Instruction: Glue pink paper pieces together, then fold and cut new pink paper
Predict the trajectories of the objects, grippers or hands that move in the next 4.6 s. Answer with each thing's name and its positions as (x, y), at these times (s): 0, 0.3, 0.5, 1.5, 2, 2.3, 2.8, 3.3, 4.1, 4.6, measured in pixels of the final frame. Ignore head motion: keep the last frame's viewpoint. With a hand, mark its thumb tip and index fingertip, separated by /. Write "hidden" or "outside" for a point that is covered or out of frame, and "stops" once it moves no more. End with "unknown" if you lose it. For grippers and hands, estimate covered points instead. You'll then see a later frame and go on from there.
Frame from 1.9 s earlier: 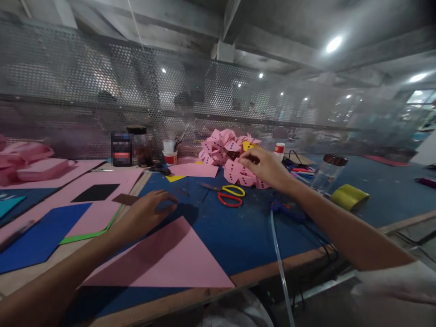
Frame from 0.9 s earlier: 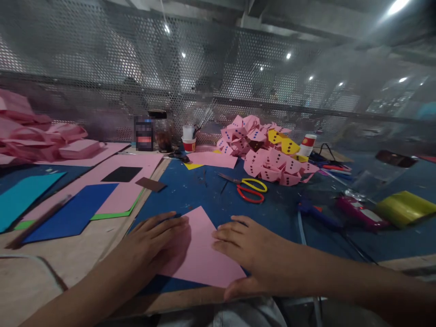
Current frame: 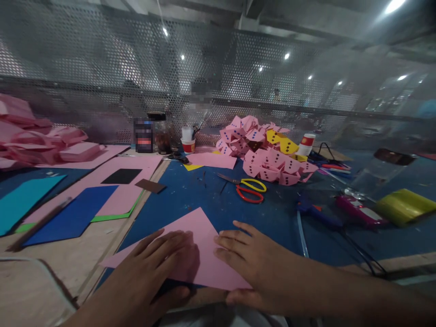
triangular pink paper sheet: (196, 250) (196, 249) (196, 250) (199, 234) (203, 230) (204, 231) (206, 231) (209, 228) stops
left hand: (188, 289)/(196, 242) (192, 291)/(195, 247) (191, 286)/(197, 246) (203, 250)/(211, 244) (208, 251)/(215, 245) (208, 253)/(212, 245) (208, 255)/(212, 247) (209, 250)/(212, 247) (210, 251)/(209, 250) (209, 250)/(208, 247)
right hand: (226, 308)/(213, 254) (226, 306)/(213, 255) (226, 304)/(213, 256) (242, 245)/(235, 244) (244, 241)/(241, 240) (245, 244)/(242, 243) (243, 248)/(242, 245) (243, 255)/(244, 249) (236, 252)/(239, 247) (230, 248)/(233, 245)

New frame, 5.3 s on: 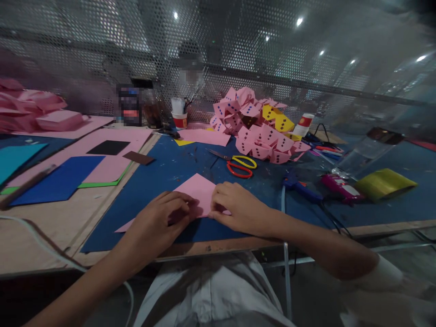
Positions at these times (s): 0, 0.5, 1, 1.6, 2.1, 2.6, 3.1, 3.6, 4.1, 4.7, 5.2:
left hand: (198, 213)/(190, 216) (190, 216)/(184, 217) (174, 218)/(171, 218) (174, 218)/(167, 219) (169, 219)/(163, 220) (163, 219)/(154, 222) (156, 221)/(148, 224) (146, 222)/(135, 226) (179, 220)/(178, 219) (191, 213)/(189, 214) (194, 212)/(188, 215)

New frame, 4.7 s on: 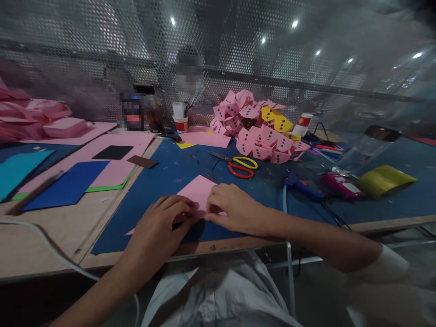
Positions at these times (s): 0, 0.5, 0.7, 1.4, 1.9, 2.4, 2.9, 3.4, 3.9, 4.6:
right hand: (206, 218)/(209, 213) (205, 216)/(211, 213) (206, 215)/(212, 213) (213, 213)/(218, 212) (218, 212)/(224, 212) (228, 211)/(232, 211) (236, 209)/(239, 210) (246, 207)/(249, 209) (257, 205)/(260, 207) (238, 206)/(239, 205)

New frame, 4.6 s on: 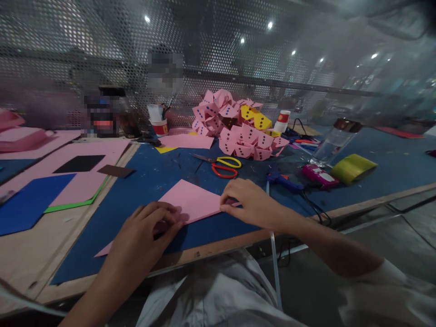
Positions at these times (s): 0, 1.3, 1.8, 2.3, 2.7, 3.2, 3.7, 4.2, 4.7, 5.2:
left hand: (184, 221)/(175, 225) (194, 217)/(194, 217) (186, 220)/(184, 222) (172, 226)/(170, 227) (162, 230)/(157, 230) unknown
right hand: (222, 207)/(223, 206) (211, 212)/(212, 210) (224, 210)/(224, 209) stops

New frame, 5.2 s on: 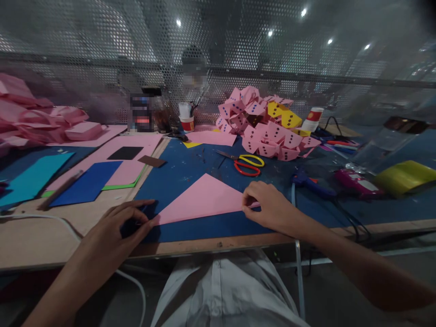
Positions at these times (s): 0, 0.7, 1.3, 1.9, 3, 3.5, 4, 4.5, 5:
left hand: (158, 218)/(146, 224) (137, 217)/(138, 210) (196, 210)/(193, 214) (203, 210)/(197, 214) stops
right hand: (247, 207)/(246, 207) (247, 207)/(247, 207) (247, 206)/(246, 207) (234, 208)/(235, 209) (229, 209)/(226, 209) (245, 206)/(243, 207) (260, 204)/(258, 204) (271, 201)/(269, 202) (237, 209)/(239, 209)

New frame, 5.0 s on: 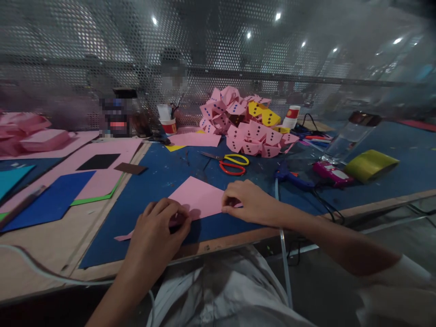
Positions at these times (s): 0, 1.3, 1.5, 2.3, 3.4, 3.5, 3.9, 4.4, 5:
left hand: (188, 215)/(186, 218) (185, 217)/(193, 215) (181, 219)/(188, 217) (173, 222)/(180, 217) (164, 225)/(165, 224) (164, 226)/(165, 224) (162, 227)/(164, 224) (163, 226)/(165, 224) (152, 228)/(156, 224)

